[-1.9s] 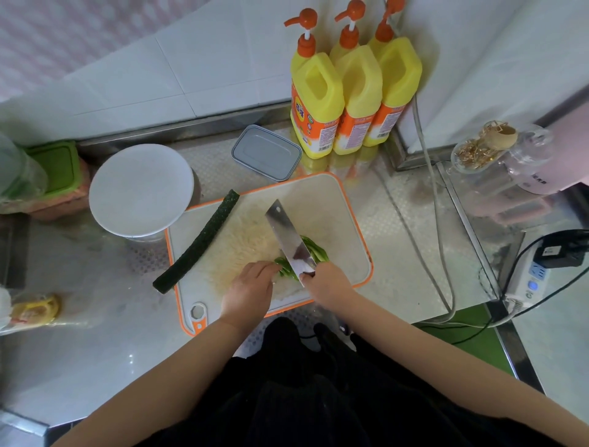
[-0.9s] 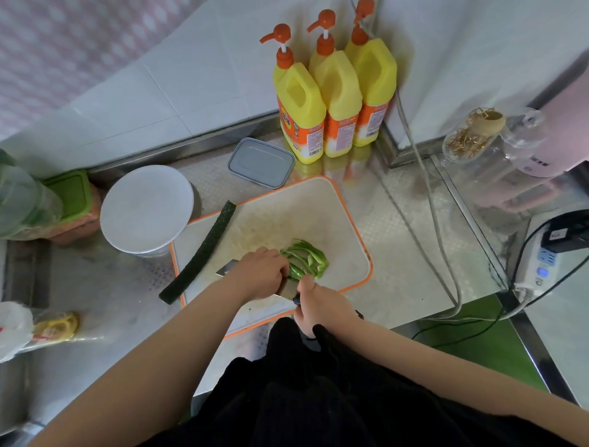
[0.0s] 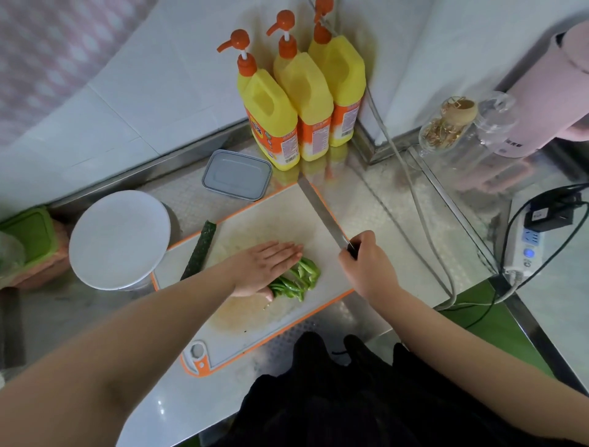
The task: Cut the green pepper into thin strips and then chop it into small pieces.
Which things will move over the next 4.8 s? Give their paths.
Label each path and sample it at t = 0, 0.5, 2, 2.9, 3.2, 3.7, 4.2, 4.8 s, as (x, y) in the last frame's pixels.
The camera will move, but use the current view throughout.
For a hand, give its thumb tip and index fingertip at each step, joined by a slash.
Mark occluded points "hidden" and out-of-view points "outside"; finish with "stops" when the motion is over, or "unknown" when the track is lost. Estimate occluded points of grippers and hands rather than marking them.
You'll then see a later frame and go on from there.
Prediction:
steel cleaver with black handle: (328, 219) (327, 228) (310, 247) (282, 259) (268, 262) (264, 261) (263, 256) (257, 259)
cut green pepper: (294, 278) (298, 281) (273, 279) (267, 282) (269, 285) stops
left hand: (275, 296)/(296, 248) (282, 295)/(293, 260) (289, 285)/(255, 262) (266, 279)/(253, 268) (268, 276)/(266, 279) (268, 276)/(267, 277) stops
right hand: (346, 249)/(356, 246) (344, 260)/(355, 257) (334, 275)/(340, 271) (309, 279)/(313, 284) (297, 282)/(304, 285) (301, 280)/(303, 281) (290, 274)/(301, 278) (293, 278)/(296, 280)

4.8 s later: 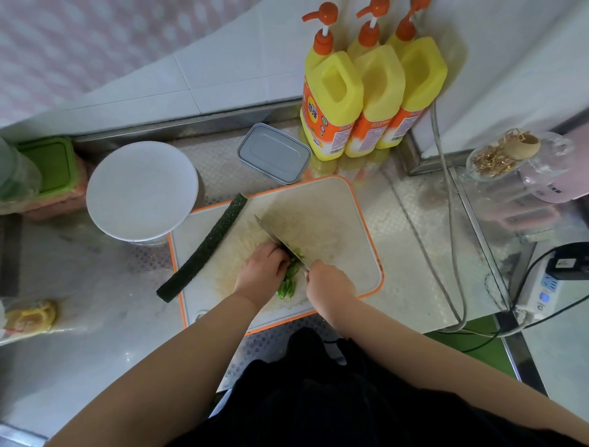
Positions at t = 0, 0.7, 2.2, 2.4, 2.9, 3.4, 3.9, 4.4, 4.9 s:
steel cleaver with black handle: (282, 243) (286, 247) (285, 252) (287, 247) (284, 254) (284, 250) (281, 258) (280, 254) (282, 258)
cut green pepper: (289, 276) (290, 273) (291, 267) (290, 272) (292, 266) (291, 270) (294, 259) stops
left hand: (283, 263)/(285, 259) (281, 264)/(281, 262) (286, 269)/(285, 270) (286, 269)/(285, 272) (284, 269)/(283, 270) (284, 269)/(284, 270) (283, 273)/(282, 273) (284, 273)/(284, 274) (281, 276)/(280, 278)

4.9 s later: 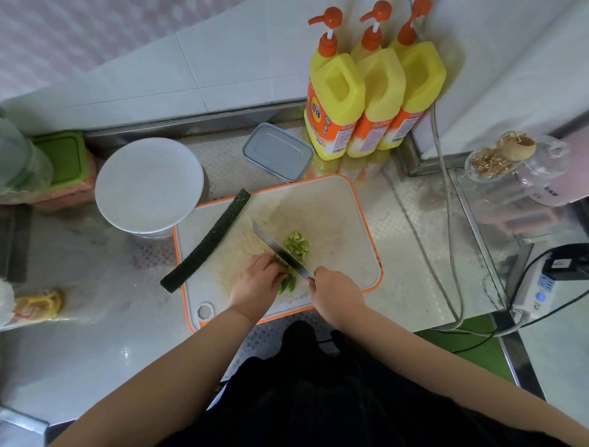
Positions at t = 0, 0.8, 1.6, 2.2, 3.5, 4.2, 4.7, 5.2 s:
steel cleaver with black handle: (283, 253) (289, 247) (276, 260) (293, 251) (281, 255) (276, 265) (282, 252) (275, 268)
left hand: (282, 271)/(281, 273) (282, 270)/(282, 273) (286, 276)/(285, 277) (296, 289)/(281, 282) (286, 279)/(281, 282) (282, 282)/(279, 283) stops
right hand: (310, 274)/(319, 279) (307, 272)/(315, 280) (310, 281)/(309, 279) (312, 279)/(321, 289) (303, 280)/(311, 284) (307, 287)/(310, 289) (302, 279)/(312, 289) (306, 290)/(309, 292)

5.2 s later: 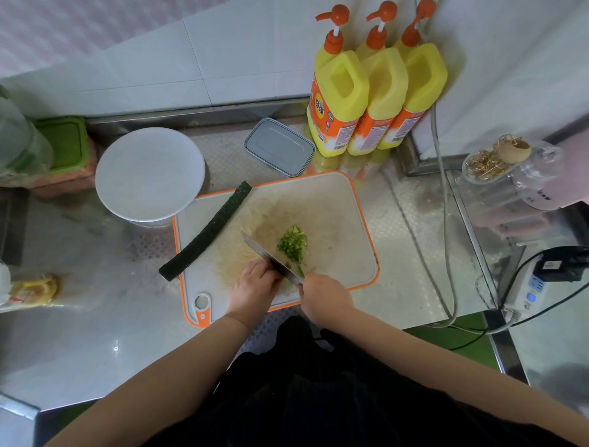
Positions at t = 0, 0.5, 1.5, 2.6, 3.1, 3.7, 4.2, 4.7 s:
steel cleaver with black handle: (273, 260) (281, 244) (271, 249) (276, 248) (265, 265) (257, 252) (290, 223) (310, 222)
cut green pepper: (293, 246) (296, 241) (294, 244) (294, 244) (291, 247) (292, 247) (285, 273) (289, 262)
left hand: (278, 276)/(276, 276) (279, 276)/(277, 278) (272, 276)/(274, 278) (270, 279)/(272, 280) (268, 280)/(267, 279) (268, 280)/(267, 282) (263, 282)/(281, 257) (265, 276)/(280, 259)
right hand: (304, 283)/(307, 285) (298, 273)/(307, 282) (292, 276)/(300, 284) (295, 276)/(304, 283) (294, 290)/(300, 290) (284, 277)/(290, 282) (292, 259)/(297, 278) (313, 264)/(321, 273)

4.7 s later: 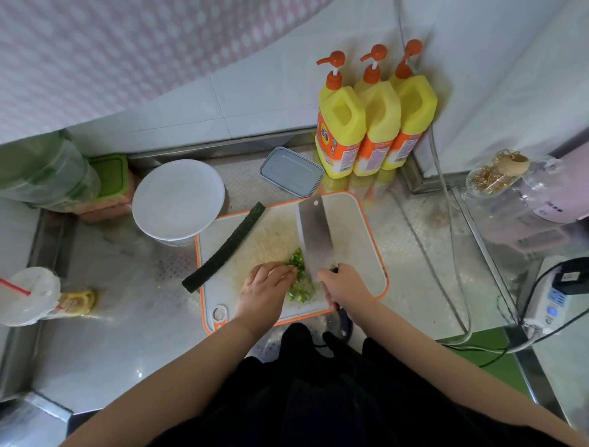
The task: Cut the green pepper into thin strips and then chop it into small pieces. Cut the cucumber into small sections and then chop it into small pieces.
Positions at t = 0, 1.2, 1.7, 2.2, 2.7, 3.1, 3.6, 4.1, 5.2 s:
steel cleaver with black handle: (317, 236) (278, 282) (325, 294) (340, 268) (342, 244) (274, 303) (320, 242) (317, 234) (329, 243)
cut green pepper: (299, 276) (306, 260) (304, 260) (298, 271) (298, 271) (298, 271) (311, 252) (324, 233) (323, 239)
dark green cucumber: (227, 250) (227, 250) (227, 250) (227, 250) (227, 250) (226, 249) (228, 248) (238, 251) (250, 293)
left hand: (276, 288)/(290, 273) (327, 286)/(325, 284) (302, 279)/(301, 260) (277, 251)/(275, 247) (279, 260)/(278, 264) (216, 261)/(218, 247) (234, 257)/(220, 235) (228, 267)/(230, 240) (242, 276)/(243, 267)
right hand: (320, 275)/(327, 283) (323, 305)/(332, 292) (353, 308)/(365, 304) (370, 288)/(378, 290) (350, 273)/(366, 286) (306, 306)/(321, 310) (342, 259)/(354, 269) (340, 254)/(354, 260) (351, 272)/(357, 270)

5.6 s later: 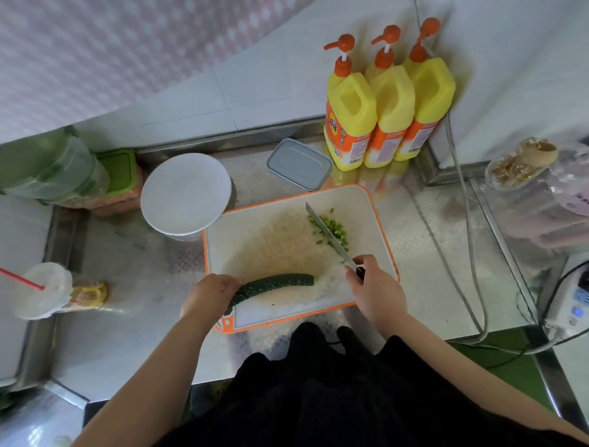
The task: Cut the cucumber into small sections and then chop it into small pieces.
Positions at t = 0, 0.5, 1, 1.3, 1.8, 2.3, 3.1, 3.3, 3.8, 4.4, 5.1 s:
steel cleaver with black handle: (329, 236) (281, 252) (282, 255) (282, 255) (287, 252) (258, 271) (264, 272) (273, 239) (310, 226) (319, 223) (305, 249)
dark green cucumber: (253, 288) (267, 280) (269, 277) (268, 276) (265, 278) (256, 282) (236, 292) (221, 263) (232, 218) stops
short cucumber section: hidden hidden hidden hidden hidden hidden (276, 268) (276, 268) (276, 268) (259, 232) (254, 238)
short cucumber section: hidden hidden hidden hidden (305, 251) (305, 251) (305, 251) (305, 251) (305, 251) (305, 251) (288, 278)
left hand: (240, 279)/(239, 282) (254, 302)/(252, 285) (252, 303)/(250, 289) (252, 302)/(247, 288) (252, 307)/(243, 297) (252, 305)/(244, 296) (250, 299)/(240, 295) (237, 271)/(229, 265) (256, 235)/(246, 226) (266, 236)/(257, 225) (274, 286)/(283, 270)
right hand: (348, 265)/(355, 259) (306, 277)/(314, 285) (305, 280)/(312, 283) (308, 281)/(313, 284) (305, 278)/(312, 284) (286, 291)/(293, 296) (287, 293)/(296, 298) (295, 272)/(302, 280) (326, 261)/(334, 269) (334, 259)/(342, 271) (325, 267)/(338, 286)

